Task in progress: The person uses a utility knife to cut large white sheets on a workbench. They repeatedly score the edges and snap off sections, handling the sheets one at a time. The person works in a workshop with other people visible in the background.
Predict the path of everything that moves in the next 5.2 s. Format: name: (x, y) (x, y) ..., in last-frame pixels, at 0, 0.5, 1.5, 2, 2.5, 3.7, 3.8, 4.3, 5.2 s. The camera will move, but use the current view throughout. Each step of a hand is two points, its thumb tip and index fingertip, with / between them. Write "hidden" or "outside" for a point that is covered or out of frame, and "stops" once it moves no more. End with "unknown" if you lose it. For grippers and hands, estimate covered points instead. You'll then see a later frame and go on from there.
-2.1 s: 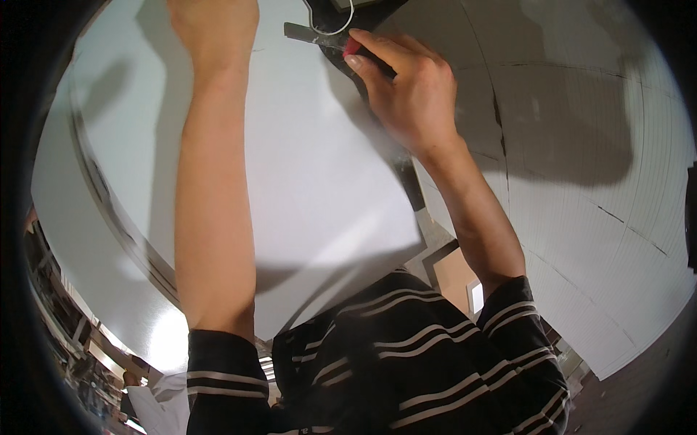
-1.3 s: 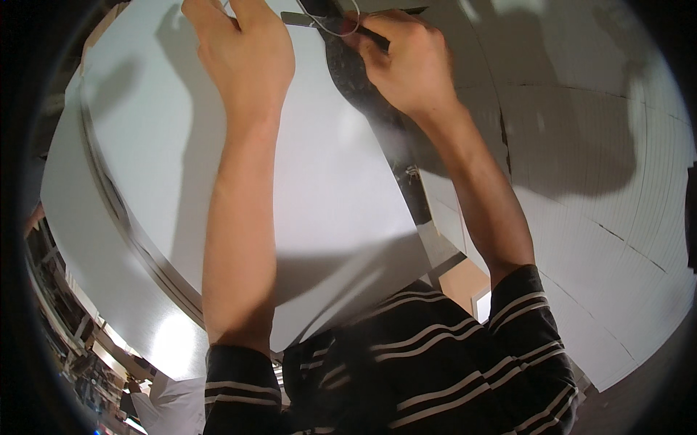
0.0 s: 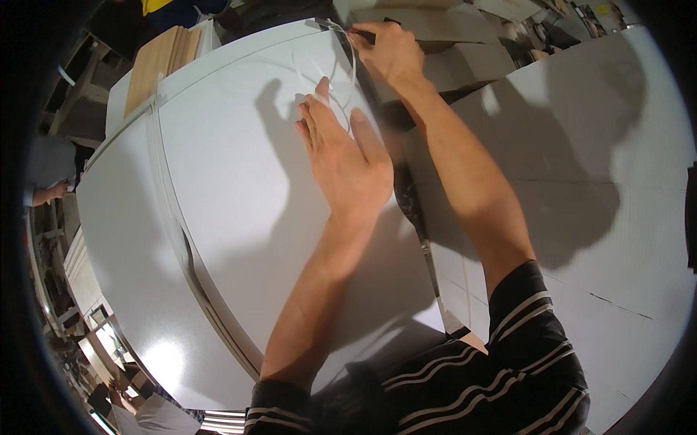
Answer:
red and black utility knife: (351, 32) (335, 61) (351, 39) (355, 27) (370, 30) (351, 64) (342, 59) (341, 60) (383, 137)
large white notched panel: (278, 207) (278, 204) (287, 219) (278, 213) (284, 211) (304, 183) (301, 185) stops
thin curled white trim strip: (348, 67) (347, 176) (347, 176) (347, 176) (347, 176) hidden hidden hidden hidden
left hand: (356, 112)/(325, 82) (351, 118)/(316, 72) (283, 103)/(273, 93) (280, 102)/(277, 88) (284, 100)/(280, 89) (270, 100)/(267, 92) stops
right hand: (351, 40)/(356, 30) (313, 63)/(320, 67) (367, 45)/(346, 38) (376, 28)/(356, 26) (385, 32)/(373, 35) (351, 69)/(339, 50) (347, 68)/(334, 53) (344, 64)/(329, 53) (396, 151)/(381, 133)

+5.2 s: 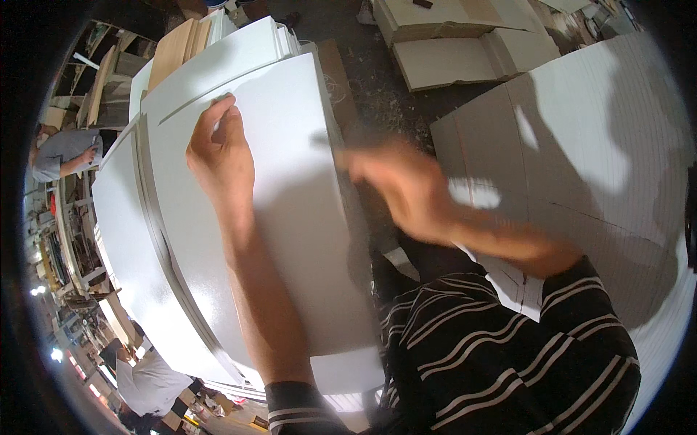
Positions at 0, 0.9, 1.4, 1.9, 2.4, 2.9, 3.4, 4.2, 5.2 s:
red and black utility knife: (348, 158) (363, 219) (365, 245) (368, 216) (372, 268) (394, 264) (385, 192) (364, 160) (281, 256)
large white notched panel: (265, 207) (265, 208) (268, 221) (272, 230) (275, 232) (288, 254) (297, 251) (278, 233) (234, 247)
left hand: (229, 113)/(230, 100) (229, 105)/(230, 93) (236, 90)/(227, 71) (233, 80)/(229, 83) (230, 80)/(229, 74) (211, 192)/(177, 181) (221, 169)/(179, 159) (190, 141)/(153, 136) (155, 161)/(130, 155)
right hand: (368, 175)/(343, 154) (352, 225)/(323, 219) (354, 254)/(326, 247) (374, 223)/(352, 211) (375, 268)/(347, 271) (396, 265)/(382, 233) (381, 198)/(369, 180) (374, 169)/(336, 159) (288, 259)/(253, 258)

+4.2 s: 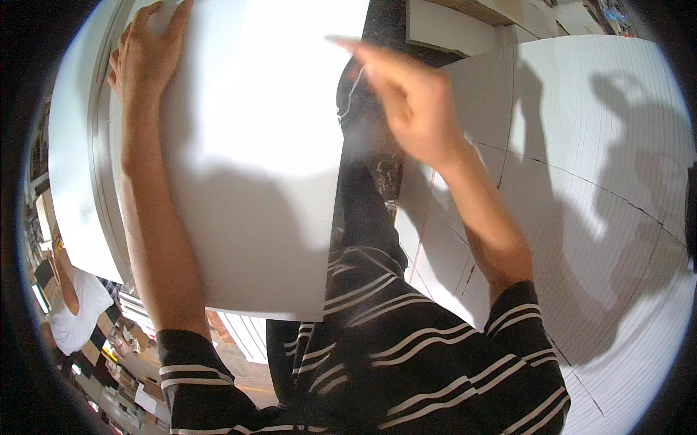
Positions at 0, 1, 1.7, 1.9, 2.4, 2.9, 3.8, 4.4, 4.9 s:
red and black utility knife: (365, 60) (233, 144) (301, 276) (295, 119) (308, 266) (379, 258) (367, 138) (367, 245) (375, 215)
large white notched panel: (231, 136) (180, 144) (204, 137) (209, 139) (220, 151) (236, 161) (185, 291) (200, 103) (279, 120)
left hand: (185, 15)/(150, 5) (139, 32)/(117, 26) (161, 21)/(137, 22) (166, 27)/(141, 30) (179, 27)/(152, 26) (239, 142)/(228, 113) outside unknown
right hand: (368, 75)/(341, 45) (239, 152)/(203, 139) (295, 280)/(262, 274) (304, 128)/(283, 110) (299, 267)/(275, 261) (383, 255)/(377, 242) (346, 140)/(355, 114) (340, 248)/(351, 242) (359, 215)/(358, 206)

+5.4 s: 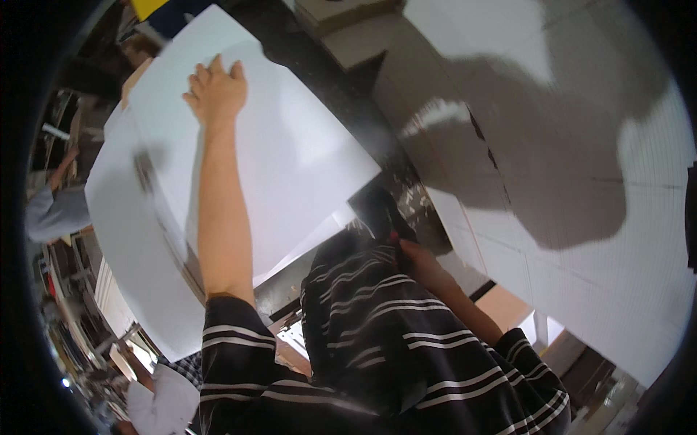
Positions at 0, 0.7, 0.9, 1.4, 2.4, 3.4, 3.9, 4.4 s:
red and black utility knife: (392, 238) (404, 192) (407, 198) (407, 189) (347, 108) (306, 62) (275, 48) (261, 29)
large white notched panel: (256, 152) (241, 147) (244, 148) (241, 150) (254, 158) (252, 157) (245, 161) (234, 152)
left hand: (234, 66)/(213, 57) (227, 57)/(207, 49) (226, 58)/(208, 47) (229, 61)/(214, 44) (230, 65)/(213, 45) (211, 69)/(199, 51) (215, 69)/(196, 53) (273, 64)/(217, 34)
right hand: (403, 238)/(392, 239) (417, 213)/(415, 192) (420, 216)/(420, 194) (419, 205)/(417, 183) (358, 122)/(352, 102) (317, 68)/(306, 55) (283, 55)/(278, 43) (269, 32)/(265, 21)

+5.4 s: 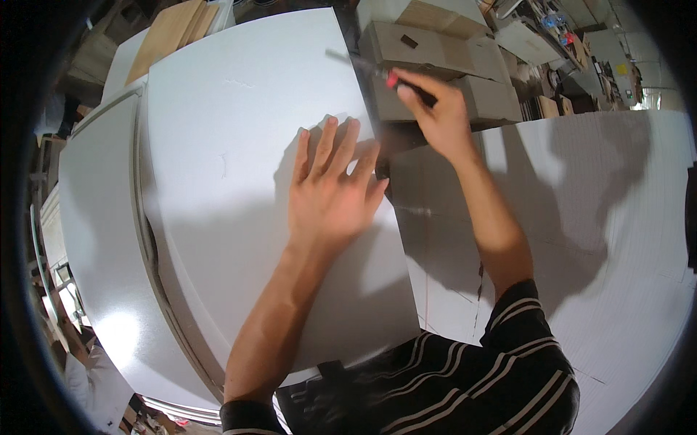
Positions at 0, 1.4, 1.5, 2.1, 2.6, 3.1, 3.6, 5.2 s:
red and black utility knife: (392, 79) (376, 81) (380, 86) (369, 67) (370, 66) (359, 43) (365, 16) (434, 186)
large white notched panel: (272, 185) (268, 183) (268, 183) (266, 182) (265, 183) (264, 184) (267, 185) (291, 226)
right hand: (400, 88)/(397, 71) (383, 92)/(383, 74) (385, 95)/(385, 77) (374, 78)/(376, 61) (373, 75)/(376, 61) (364, 51)/(366, 38) (358, 17)/(368, 15) (435, 198)/(430, 166)

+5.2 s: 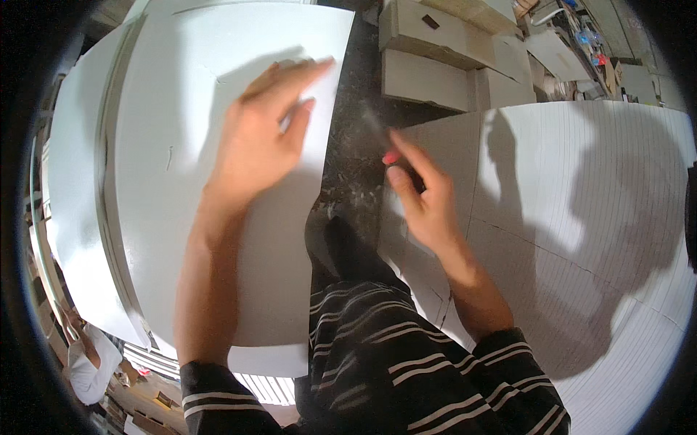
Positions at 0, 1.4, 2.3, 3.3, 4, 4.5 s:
red and black utility knife: (391, 156) (346, 138) (348, 138) (344, 137) (347, 131) (343, 127)
large white notched panel: (223, 169) (212, 159) stops
left hand: (306, 99)/(329, 67) (314, 119)/(307, 43) (317, 117)/(307, 43) (314, 116)/(306, 41) (316, 108)/(304, 42) (311, 103)/(299, 39)
right hand: (388, 168)/(390, 134) (350, 149)/(346, 119) (352, 150)/(350, 118) (350, 148)/(346, 119) (349, 143)/(347, 113) (344, 144)/(345, 111)

